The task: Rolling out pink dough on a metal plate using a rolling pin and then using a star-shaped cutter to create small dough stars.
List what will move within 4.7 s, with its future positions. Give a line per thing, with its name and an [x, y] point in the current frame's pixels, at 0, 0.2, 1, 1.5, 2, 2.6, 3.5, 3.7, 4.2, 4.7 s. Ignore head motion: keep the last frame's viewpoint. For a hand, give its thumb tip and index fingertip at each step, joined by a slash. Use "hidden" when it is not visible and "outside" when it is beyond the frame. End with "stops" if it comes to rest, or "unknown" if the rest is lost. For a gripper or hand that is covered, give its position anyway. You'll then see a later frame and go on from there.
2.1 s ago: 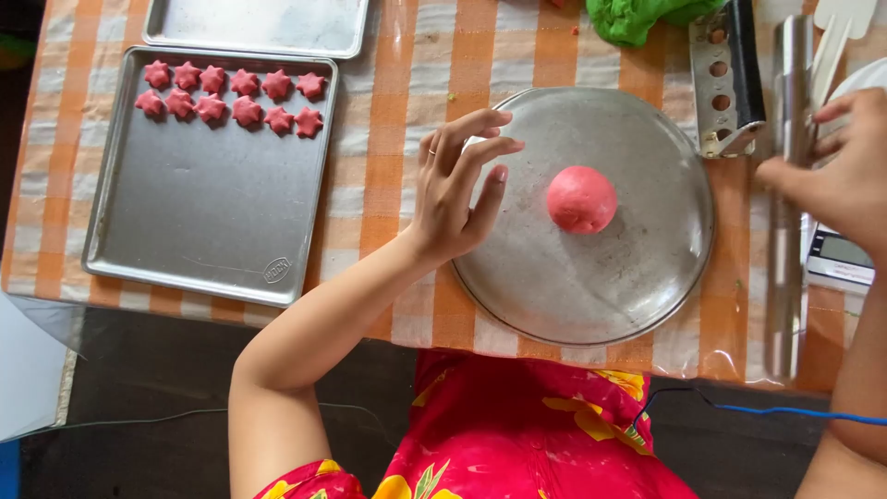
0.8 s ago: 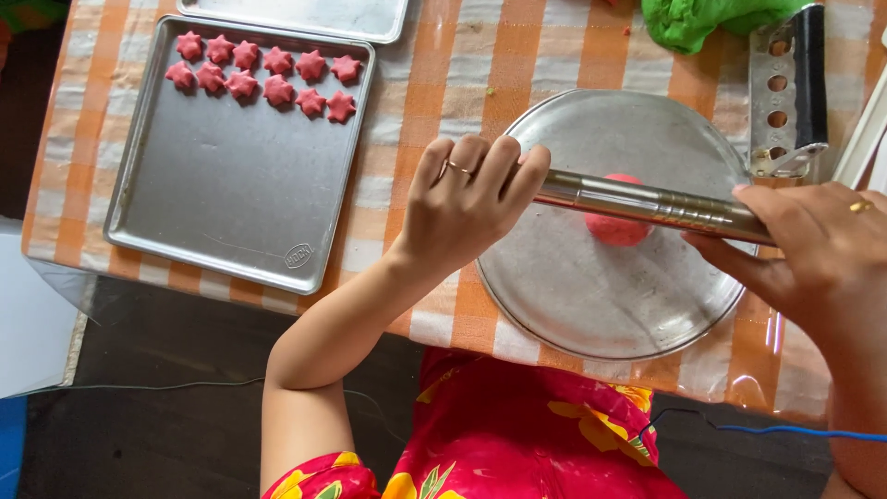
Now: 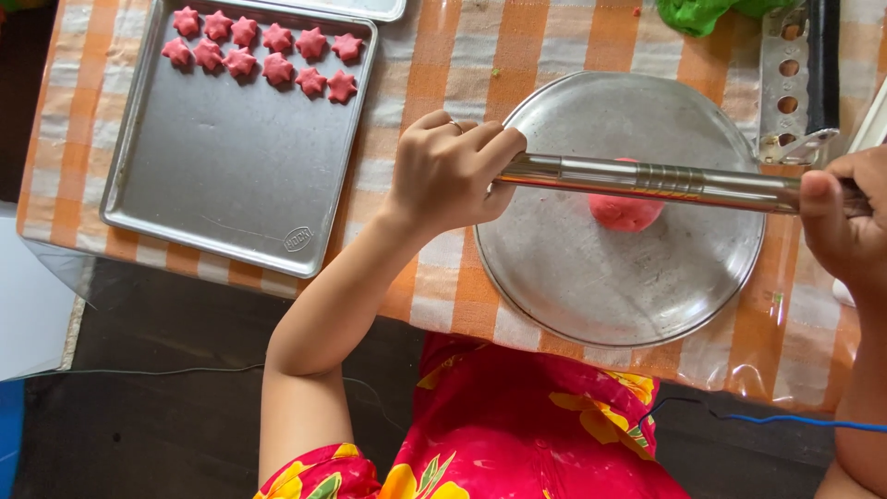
steel rolling pin: [663, 182] [659, 182] [658, 182] [656, 181] [655, 178] [657, 187] [657, 185] [658, 184] [654, 184] [641, 191]
left hand: [484, 163]/[502, 158] [522, 163]/[503, 153] [525, 161]/[510, 154] [550, 189]/[508, 156] [553, 198]/[515, 156] [548, 196]/[514, 159] [490, 123]/[530, 96] [494, 128]/[526, 92] [497, 136]/[531, 121] [500, 147]/[528, 145]
right hand: [797, 187]/[819, 207] [792, 177]/[811, 205] [792, 179]/[808, 200] [791, 186]/[802, 196] [781, 182]/[792, 182] [812, 200]/[804, 182] [815, 169]/[794, 171] [839, 158]/[799, 168] [812, 167]/[790, 179] [782, 185]/[746, 195]

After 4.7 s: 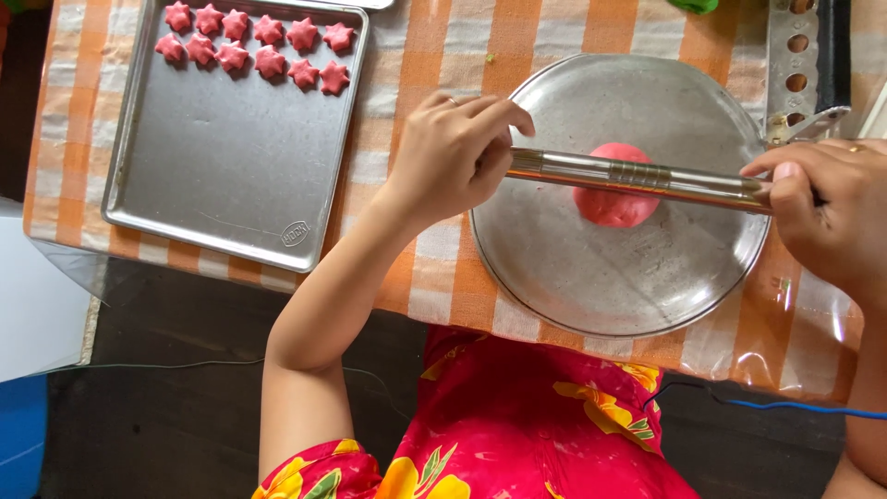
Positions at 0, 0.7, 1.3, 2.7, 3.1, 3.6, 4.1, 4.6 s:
steel rolling pin: [640, 179] [635, 184] [634, 166] [621, 137] [627, 130] [624, 165] [628, 193] [623, 180]
left hand: [493, 137]/[522, 134] [529, 139]/[526, 118] [520, 103]/[531, 91] [536, 46]/[538, 44] [539, 28]/[546, 22] [556, 144]/[527, 93] [562, 190]/[519, 163] [546, 207]/[496, 162]
right hand: [789, 169]/[751, 180] [770, 173]/[770, 217] [784, 140]/[742, 143] [686, 144]/[739, 171] [690, 136]/[736, 143] [666, 233]/[720, 137] [698, 242]/[717, 176] [684, 204]/[743, 187]

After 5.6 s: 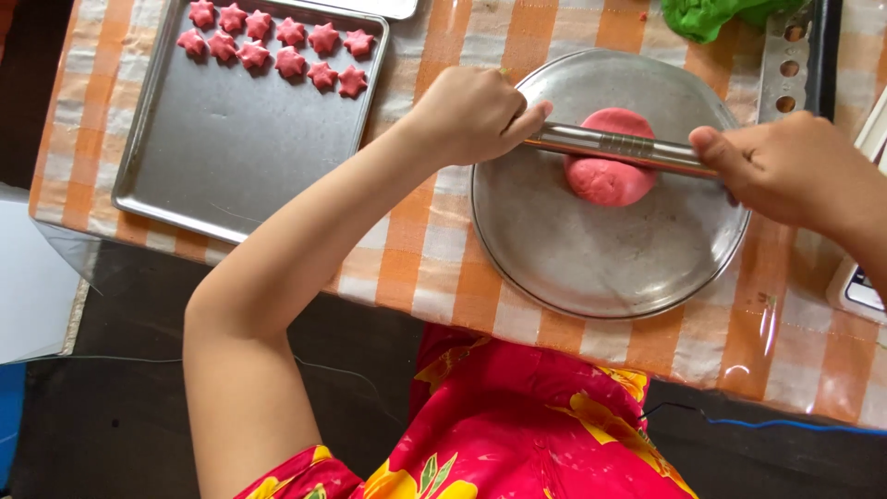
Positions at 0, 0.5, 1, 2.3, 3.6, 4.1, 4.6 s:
steel rolling pin: [624, 147] [623, 161] [625, 159] [617, 185] [620, 202] [614, 214] [615, 216]
left hand: [545, 108]/[489, 135] [548, 156]/[507, 126] [542, 113]/[479, 138] [515, 134]/[472, 165] [544, 169]/[500, 175] [537, 215]/[491, 192] [540, 169]/[490, 182]
right hand: [697, 138]/[731, 199] [681, 182]/[747, 186] [695, 148]/[716, 219] [717, 191]/[743, 212] [707, 213]/[745, 247] [681, 249]/[756, 247] [701, 206]/[725, 275]

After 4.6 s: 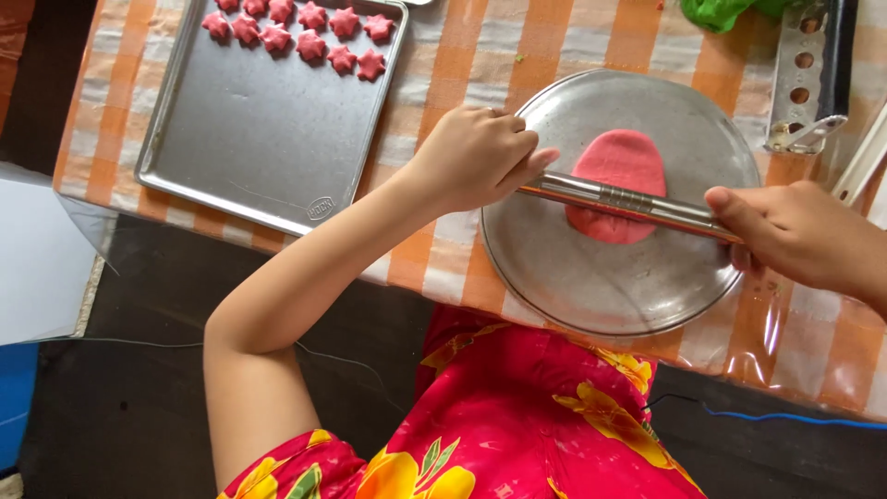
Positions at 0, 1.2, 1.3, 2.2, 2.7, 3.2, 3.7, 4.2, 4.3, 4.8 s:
steel rolling pin: [624, 204] [613, 231] [615, 238] [601, 267] [619, 228] [621, 204] [629, 184] [636, 167] [633, 164] [639, 139]
left hand: [552, 155]/[502, 168] [538, 216]/[504, 203] [538, 227]/[510, 208] [530, 254]/[505, 234] [539, 214]/[526, 187] [554, 191]/[524, 171] [562, 125]/[553, 112] [569, 97]/[568, 87] [587, 112]/[586, 89] [579, 58]/[588, 51]
right hand: [708, 196]/[730, 265] [685, 259]/[742, 267] [682, 272]/[735, 262] [668, 299]/[702, 264] [702, 261]/[740, 237] [729, 195]/[744, 241] [761, 154]/[743, 159] [768, 125]/[780, 151] [732, 153]/[730, 146] [705, 100]/[699, 115]

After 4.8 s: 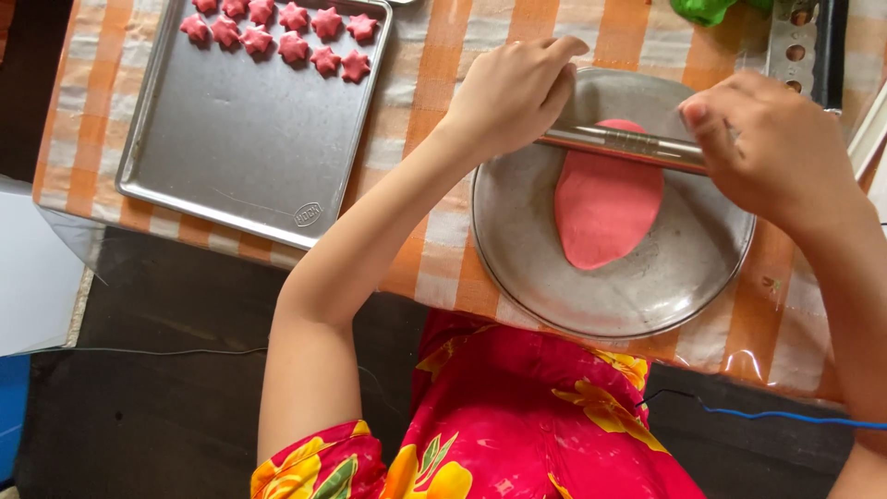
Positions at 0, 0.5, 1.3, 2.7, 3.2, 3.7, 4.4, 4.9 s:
steel rolling pin: [628, 146] [629, 121] [617, 152] [618, 165] [617, 178] [612, 208] [611, 220] [613, 237]
left hand: [565, 65]/[574, 57] [578, 24]/[580, 35] [575, 158]/[586, 105] [564, 122]/[536, 125] [544, 144]/[514, 148] [520, 208]/[503, 171] [519, 204]/[487, 188] [524, 213]/[492, 199]
right hand: [692, 106]/[687, 119] [726, 48]/[716, 120] [699, 153]/[720, 154] [691, 189]/[735, 179] [704, 197]/[744, 214] [667, 254]/[722, 221] [678, 243]/[733, 239] [707, 269]/[721, 222]

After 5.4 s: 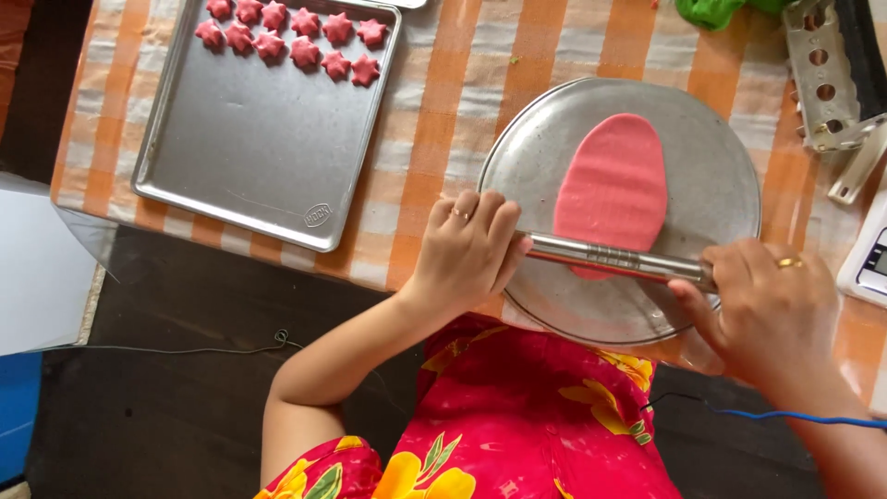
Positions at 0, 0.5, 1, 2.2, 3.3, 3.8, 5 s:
steel rolling pin: [613, 259] [601, 294] [704, 225] [798, 188] stops
pink dough: [611, 195] [611, 195] [611, 195] [611, 195] [613, 156] [626, 169] [613, 163]
round metal plate: [619, 211] [619, 211] [619, 211] [619, 211] [617, 160] [620, 170] [620, 170]
left hand: [530, 237]/[507, 219] [502, 272]/[498, 273] [538, 317]/[494, 241] [557, 323]/[532, 237] [590, 375]/[597, 295] [613, 213]/[615, 149] [593, 242]/[608, 133]
right hand: [673, 285]/[714, 266] [688, 322]/[684, 303] [751, 310]/[794, 309] [656, 331]/[712, 290] [708, 122]/[709, 71] [657, 193]/[652, 120] [635, 226]/[640, 139]

